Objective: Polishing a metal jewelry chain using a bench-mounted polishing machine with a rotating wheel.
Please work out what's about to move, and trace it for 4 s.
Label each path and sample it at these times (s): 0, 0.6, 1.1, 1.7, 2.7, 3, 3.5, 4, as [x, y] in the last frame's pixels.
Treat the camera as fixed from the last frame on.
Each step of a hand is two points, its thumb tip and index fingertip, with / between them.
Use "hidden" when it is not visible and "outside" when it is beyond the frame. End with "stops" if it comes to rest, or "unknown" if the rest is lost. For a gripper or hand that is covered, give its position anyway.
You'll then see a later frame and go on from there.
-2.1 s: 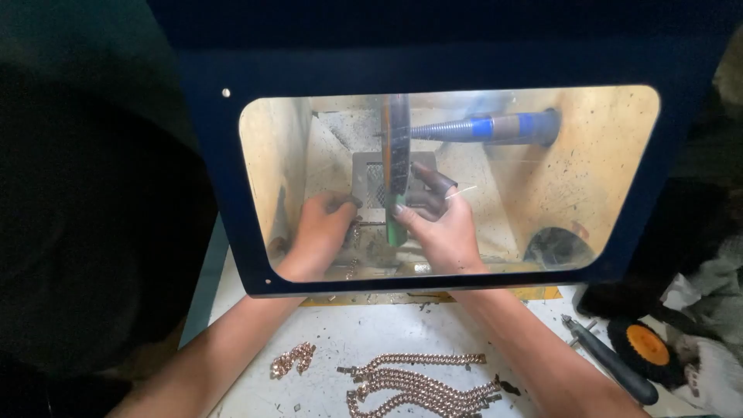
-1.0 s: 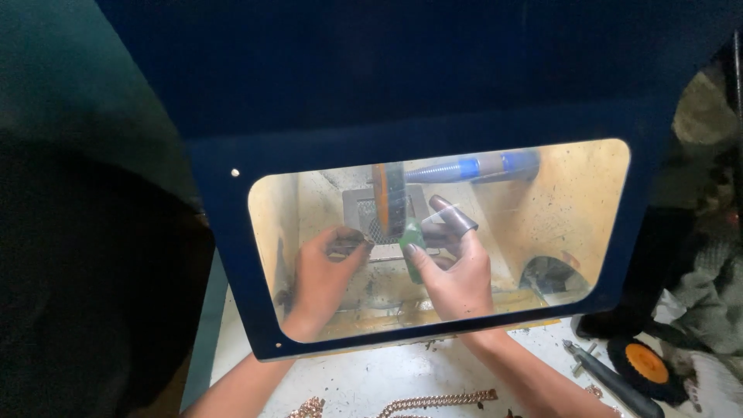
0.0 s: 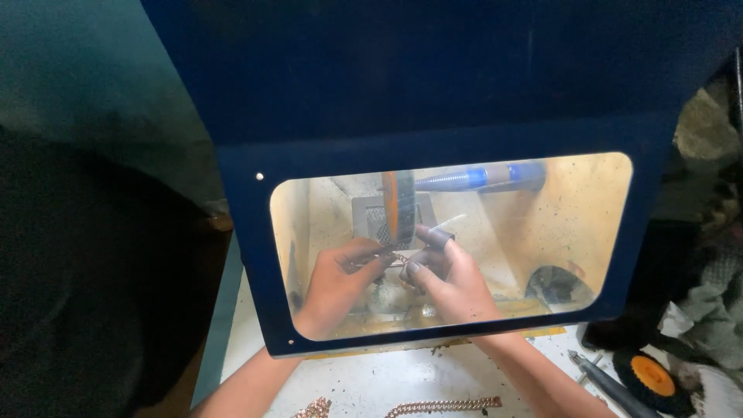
left hand: [393, 259]/[397, 245] [398, 263]/[392, 245] [399, 265]/[390, 249] [394, 265]/[395, 251] [395, 251]/[385, 237] [396, 252]/[386, 239] [398, 256]/[388, 242] [400, 281]/[386, 264]
right hand: [406, 268]/[414, 229] [407, 272]/[416, 231] [410, 267]/[418, 229] [394, 265]/[391, 254] [399, 245]/[413, 267] [401, 245]/[413, 265] [403, 249]/[413, 270] [409, 272]/[397, 269]

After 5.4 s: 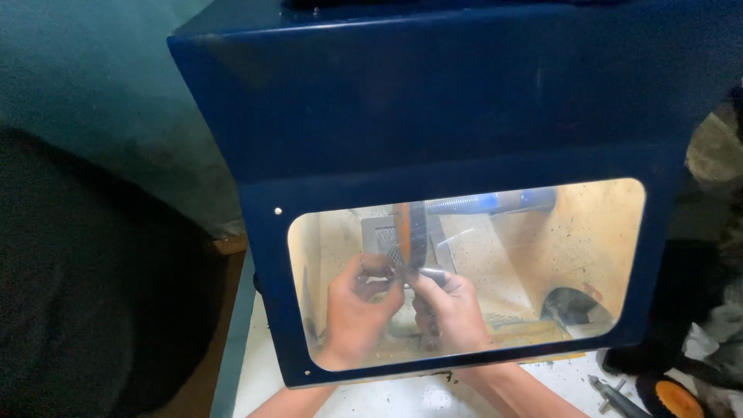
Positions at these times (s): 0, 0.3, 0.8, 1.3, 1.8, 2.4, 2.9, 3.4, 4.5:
right hand: [404, 269]/[421, 296] [410, 276]/[397, 279] [412, 291]/[428, 304] [404, 286]/[397, 286] [407, 263]/[404, 281] [413, 271]/[409, 287] [407, 266]/[402, 285] [414, 280]/[411, 311] [415, 274]/[419, 299]

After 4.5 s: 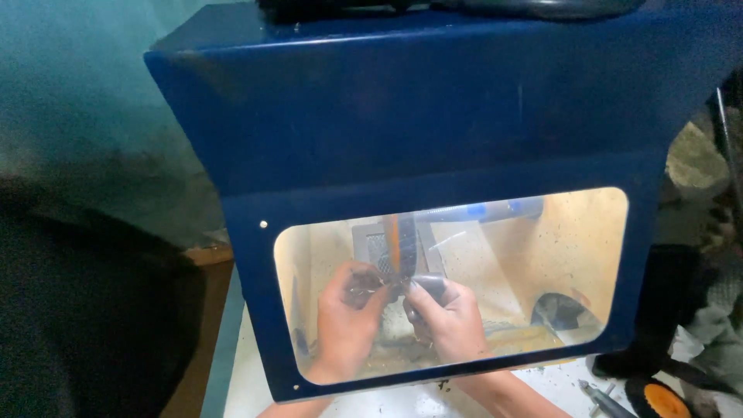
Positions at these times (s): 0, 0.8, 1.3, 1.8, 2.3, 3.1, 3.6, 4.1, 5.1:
left hand: [394, 283]/[384, 279] [399, 308]/[387, 300] [392, 282]/[382, 276] [387, 281]/[376, 276] [387, 278]/[377, 277] [387, 279]/[376, 279] [386, 280]/[378, 278] [388, 280]/[378, 278] [381, 280]/[372, 277]
right hand: [407, 284]/[411, 310] [408, 312]/[395, 294] [404, 286]/[402, 304] [399, 286]/[389, 296] [397, 287]/[390, 299] [398, 284]/[386, 298] [397, 284]/[382, 303] [399, 293]/[385, 296] [401, 296]/[402, 307]

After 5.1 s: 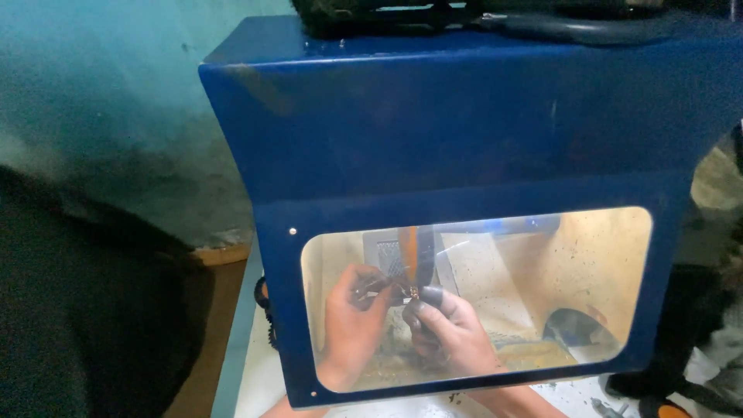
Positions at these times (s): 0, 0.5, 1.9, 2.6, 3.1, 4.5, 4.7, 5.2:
rose-gold link chain: [413, 291] [412, 288] [410, 286] [424, 315] [421, 313] [412, 298] [411, 303] [412, 290]
left hand: [395, 285]/[386, 282] [397, 279]/[389, 277] [396, 278]/[387, 276] [422, 314]/[413, 299] [422, 309]/[418, 301] [399, 290]/[392, 277] [399, 288]/[391, 276] [401, 270]/[389, 266]
right hand: [414, 303]/[414, 314] [416, 292]/[416, 310] [414, 289]/[410, 305] [429, 323]/[413, 325] [436, 323]/[413, 320] [434, 300]/[431, 270] [419, 317]/[403, 296] [426, 295]/[428, 301]

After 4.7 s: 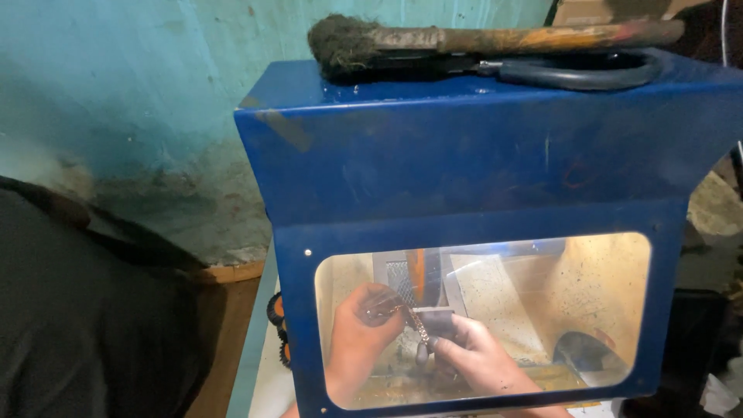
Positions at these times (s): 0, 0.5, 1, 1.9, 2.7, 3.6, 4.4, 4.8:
rose-gold link chain: [419, 326] [420, 312] [413, 300] [413, 302] [420, 326] [426, 319] [418, 311] [424, 316]
left hand: [406, 311]/[399, 299] [408, 293]/[397, 289] [400, 292]/[390, 287] [399, 294]/[390, 287] [408, 301]/[398, 287] [421, 304]/[421, 298] stops
right hand: [427, 340]/[411, 319] [433, 318]/[436, 324] [426, 317]/[436, 328] [427, 318]/[438, 329] [430, 348]/[408, 334] [425, 315]/[418, 324] [417, 310]/[408, 320] [421, 336]/[415, 314]

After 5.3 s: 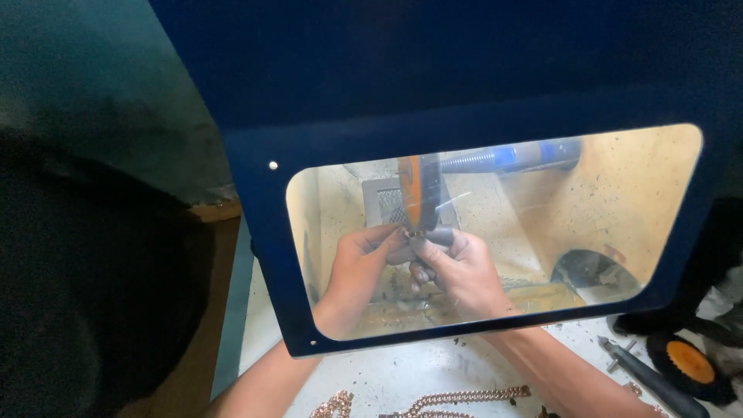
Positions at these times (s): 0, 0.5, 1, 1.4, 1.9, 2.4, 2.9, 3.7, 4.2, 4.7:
rose-gold link chain: [414, 235] [412, 234] [413, 234] [412, 235] [415, 238] [406, 237] [427, 251] [413, 239] [412, 238] [417, 241]
left hand: [411, 225]/[412, 222] [417, 227]/[418, 223] [417, 223]/[419, 219] [419, 225]/[421, 221] [426, 225]/[424, 222] [412, 228]/[411, 223] [420, 261]/[415, 244] [416, 228]/[418, 228] [413, 226]/[414, 224] [411, 248]/[413, 239]
right hand: [412, 240]/[402, 235] [418, 244]/[406, 240] [407, 236]/[401, 247] [414, 234]/[412, 250] [418, 241]/[414, 255] [408, 230]/[413, 260] [420, 262]/[409, 284] [418, 235]/[430, 266] [418, 232]/[431, 263] [416, 244]/[430, 285]

